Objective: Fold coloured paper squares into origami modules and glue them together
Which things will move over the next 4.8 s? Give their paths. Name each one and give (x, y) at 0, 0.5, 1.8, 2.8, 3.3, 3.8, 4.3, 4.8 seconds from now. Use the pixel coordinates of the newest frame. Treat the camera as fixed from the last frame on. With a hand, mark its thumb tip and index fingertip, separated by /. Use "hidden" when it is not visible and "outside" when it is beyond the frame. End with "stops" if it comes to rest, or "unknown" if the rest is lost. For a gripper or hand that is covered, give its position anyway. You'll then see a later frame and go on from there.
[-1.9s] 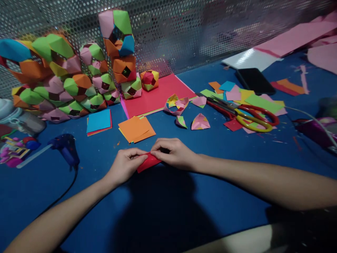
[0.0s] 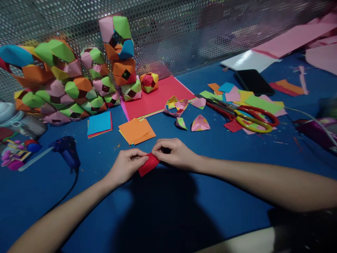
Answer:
left hand: (149, 157)/(150, 160) (150, 161)/(149, 165) (146, 167)/(146, 166) (149, 156)/(143, 157) (148, 159)/(144, 158) (147, 155)/(146, 156) (147, 154)/(145, 160) (146, 154)/(147, 157)
right hand: (155, 154)/(155, 158) (153, 158)/(153, 161) (156, 160)/(150, 159) (150, 157)/(153, 157) (157, 157)/(153, 162) (152, 158)/(150, 154) (153, 153)/(151, 153) (154, 156)/(149, 158)

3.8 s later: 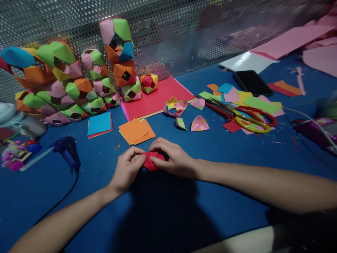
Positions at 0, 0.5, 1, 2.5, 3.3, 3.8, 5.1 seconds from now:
left hand: (147, 155)/(146, 156) (147, 154)/(145, 160) (146, 154)/(147, 157) (147, 154)/(152, 149) (148, 156)/(149, 156) (145, 154)/(144, 156) (151, 155)/(146, 156)

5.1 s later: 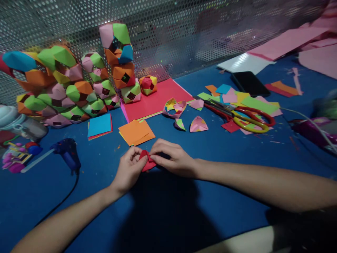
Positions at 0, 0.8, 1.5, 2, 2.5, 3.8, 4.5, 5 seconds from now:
left hand: (151, 156)/(146, 157) (148, 154)/(147, 155) (151, 157)/(149, 157) (149, 155)/(147, 154) (146, 153)/(150, 154) (147, 154)/(145, 151) (144, 151)/(148, 153) (147, 154)/(151, 156)
right hand: (152, 158)/(150, 159) (151, 156)/(151, 157) (152, 153)/(151, 156) (153, 154)/(152, 158) (153, 155)/(153, 160) (154, 153)/(154, 156) stops

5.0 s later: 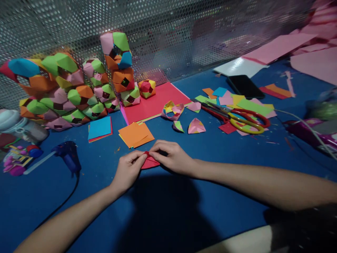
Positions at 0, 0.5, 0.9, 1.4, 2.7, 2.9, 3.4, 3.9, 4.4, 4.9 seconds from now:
red origami paper: (149, 161) (149, 161) (150, 161) (150, 162) (149, 162) (150, 164) (153, 167) (148, 160) (147, 164) (147, 163)
left hand: (147, 155)/(150, 158) (147, 155)/(151, 158) (148, 156)/(152, 159) (148, 157)/(151, 160) (147, 155)/(149, 160) (148, 157)/(150, 161) (151, 160)/(153, 164) (147, 155)/(147, 154) (148, 156)/(151, 156) (146, 156)/(152, 155)
right hand: (151, 154)/(150, 157) (152, 153)/(151, 157) (152, 155)/(153, 159) (151, 154)/(151, 158) (151, 155)/(149, 158) (151, 155)/(153, 159) (152, 157)/(154, 161) (151, 154)/(155, 158) (150, 157)/(157, 161) (151, 157)/(157, 161)

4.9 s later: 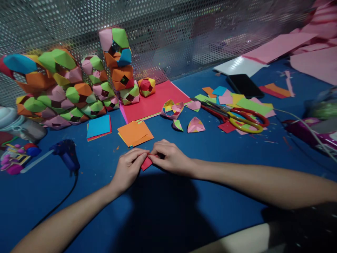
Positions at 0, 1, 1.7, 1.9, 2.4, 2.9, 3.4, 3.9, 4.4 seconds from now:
red origami paper: (146, 162) (145, 157) (145, 158) (146, 157) (147, 154) (146, 155) (149, 163) (152, 167) (146, 159)
left hand: (146, 155)/(151, 154) (140, 151)/(145, 148) (142, 152)/(144, 155) (142, 152)/(145, 151) (144, 154)/(144, 160) (146, 153)/(147, 150) (149, 156)/(151, 162) (151, 160)/(152, 168) (145, 153)/(147, 149)
right hand: (150, 156)/(156, 160) (151, 152)/(156, 157) (149, 156)/(157, 159) (150, 153)/(157, 158) (151, 150)/(157, 155) (150, 152)/(156, 157) (148, 156)/(148, 155) (151, 156)/(154, 160) (151, 153)/(153, 156)

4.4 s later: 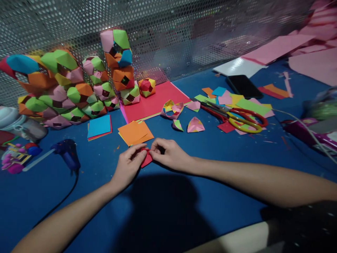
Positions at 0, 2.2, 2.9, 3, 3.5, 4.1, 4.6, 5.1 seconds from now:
red origami paper: (146, 158) (165, 136) (165, 136) (165, 136) (165, 136) (158, 140) (168, 151) (168, 151)
left hand: (145, 152)/(147, 148) (144, 146)/(146, 146) (145, 148)/(147, 147) (145, 148)/(147, 146) (143, 151)/(145, 148) (142, 151)/(145, 151) (138, 151)/(141, 149) (132, 143)/(131, 136)

